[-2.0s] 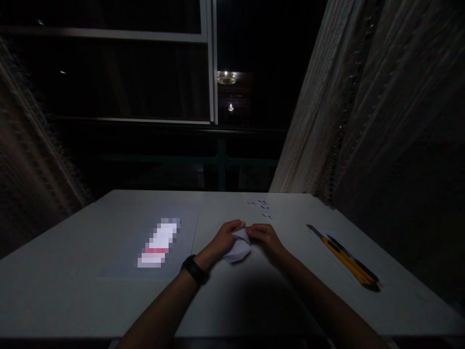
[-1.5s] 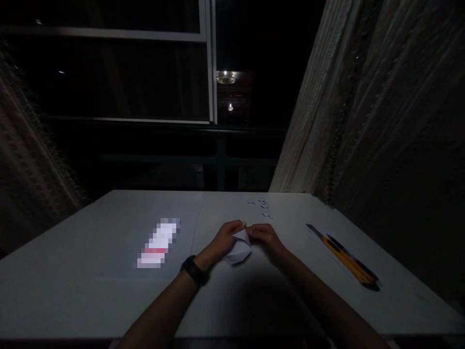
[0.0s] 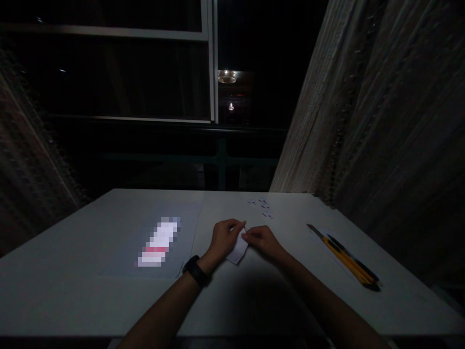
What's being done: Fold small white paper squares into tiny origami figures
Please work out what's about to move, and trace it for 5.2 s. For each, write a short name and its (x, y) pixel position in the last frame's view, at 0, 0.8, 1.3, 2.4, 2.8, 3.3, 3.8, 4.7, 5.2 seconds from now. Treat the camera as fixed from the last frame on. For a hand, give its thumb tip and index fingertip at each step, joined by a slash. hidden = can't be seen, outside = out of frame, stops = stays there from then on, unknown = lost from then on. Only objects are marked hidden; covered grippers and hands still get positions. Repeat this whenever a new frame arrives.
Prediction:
left hand: (244, 223)/(245, 229) (246, 226)/(245, 224) (247, 233)/(243, 225) (249, 232)/(246, 224) (246, 227)/(246, 225) stops
right hand: (243, 235)/(244, 243) (246, 233)/(249, 240) (249, 231)/(251, 237) (249, 227)/(248, 228) (248, 227)/(248, 222) (247, 228)/(248, 224) (247, 229)/(251, 232) stops

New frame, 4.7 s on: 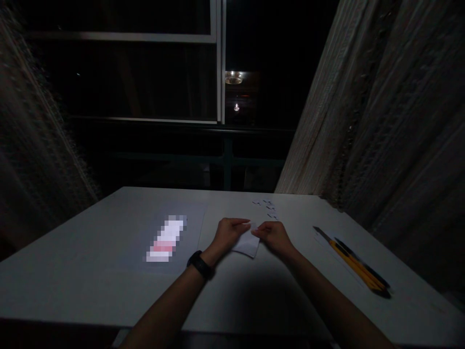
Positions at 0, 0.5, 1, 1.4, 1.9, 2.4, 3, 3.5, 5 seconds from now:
folded white origami paper: (248, 242) (249, 243) (250, 241) (248, 232) (250, 233) (249, 228) (253, 231) stops
left hand: (250, 226)/(250, 225) (250, 228)/(249, 230) (250, 226)/(248, 228) (247, 218)/(244, 220) (251, 226)/(250, 226) (249, 225)/(247, 219) (251, 222)/(253, 226) (255, 229)/(255, 234) (253, 224)/(252, 235)
right hand: (252, 231)/(256, 235) (254, 229)/(257, 231) (256, 225)/(258, 229) (252, 230)/(254, 218) (258, 226)/(252, 221) (258, 226)/(257, 217) (266, 225)/(259, 224) (266, 224)/(260, 217) (261, 222)/(257, 226)

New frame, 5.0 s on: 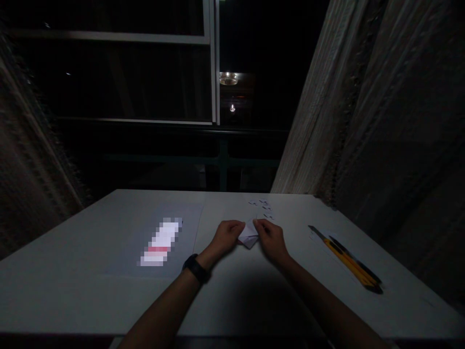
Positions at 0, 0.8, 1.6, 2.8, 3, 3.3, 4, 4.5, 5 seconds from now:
folded white origami paper: (248, 235) (248, 237) (249, 234) (251, 230) (251, 229) (253, 225) (249, 225) (248, 235) (249, 235)
left hand: (247, 225)/(246, 236) (246, 227)/(246, 235) (247, 233)/(248, 227) (247, 229)/(247, 235) (247, 229)/(249, 233) (247, 228)/(252, 227) (242, 222)/(247, 218) (242, 225)/(248, 228) (245, 224)/(249, 225)
right hand: (255, 223)/(251, 227) (254, 224)/(251, 226) (252, 225)/(254, 222) (256, 223)/(260, 209) (253, 226)/(258, 209) (252, 227)/(257, 210) (252, 224)/(253, 209) (248, 227)/(249, 228) (251, 226)/(252, 231)

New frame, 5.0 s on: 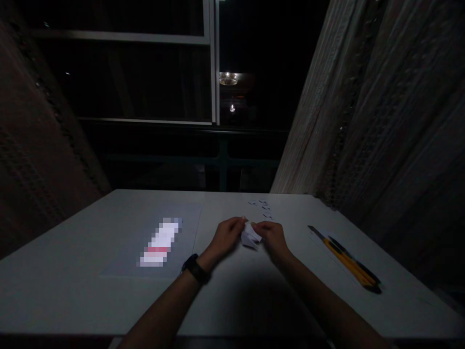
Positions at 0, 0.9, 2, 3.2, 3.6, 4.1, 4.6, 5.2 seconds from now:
folded white origami paper: (250, 235) (246, 232) (247, 235) (243, 221) (245, 222) (245, 225) (246, 226) (246, 231)
left hand: (246, 223)/(249, 225) (243, 223)/(245, 223) (247, 226)/(247, 223) (240, 219)/(238, 220) (240, 220)/(240, 219) (242, 221)/(241, 221) (244, 219)/(244, 215) (246, 222)/(247, 223)
right hand: (252, 225)/(252, 231) (249, 229)/(247, 225) (248, 229)/(250, 228) (251, 226)/(256, 219) (248, 231)/(248, 223) (248, 231)/(246, 229) (256, 222)/(248, 224) (252, 226)/(254, 216)

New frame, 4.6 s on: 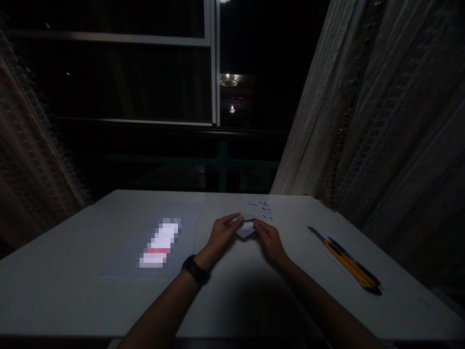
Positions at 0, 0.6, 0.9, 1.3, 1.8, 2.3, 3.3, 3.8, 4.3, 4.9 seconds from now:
folded white origami paper: (246, 227) (245, 232) (245, 233) (243, 231) (243, 234) stops
left hand: (243, 220)/(243, 216) (245, 224)/(246, 225) (242, 227)/(245, 223) (242, 227)/(246, 221) (244, 230)/(248, 225) (244, 229)/(247, 223) (243, 232)/(251, 227) (241, 230)/(251, 226) (237, 219)/(246, 223) (247, 232)/(247, 225)
right hand: (256, 223)/(247, 225) (251, 227)/(253, 218) (251, 227)/(249, 223) (253, 226)/(250, 223) (249, 233)/(250, 228) (248, 232)/(248, 233) (251, 231)/(251, 234) (247, 234)/(251, 234) (246, 232)/(250, 236) (249, 230)/(248, 234)

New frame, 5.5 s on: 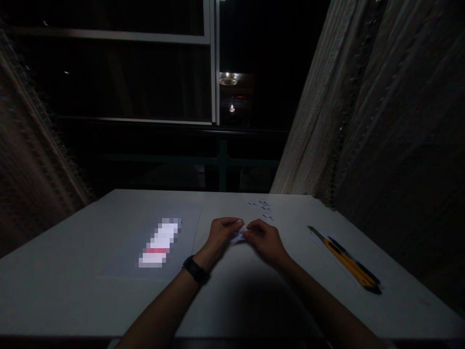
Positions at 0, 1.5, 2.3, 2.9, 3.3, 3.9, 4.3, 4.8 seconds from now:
folded white origami paper: (240, 235) (251, 235) (250, 235) (249, 243) (249, 245) (251, 236) (249, 233) (247, 236)
left hand: (244, 224)/(242, 222) (249, 227)/(247, 219) (249, 228)/(249, 237) (255, 242)/(249, 243) (254, 243)/(243, 246) (251, 227)/(249, 234) (248, 224)/(248, 227) (250, 227)/(246, 231)
right hand: (246, 232)/(247, 230) (253, 223)/(252, 226) (252, 228)/(255, 236) (250, 231)/(254, 238) (249, 230)/(251, 236) (253, 223)/(253, 228) (252, 225)/(255, 222) (250, 229)/(251, 225)

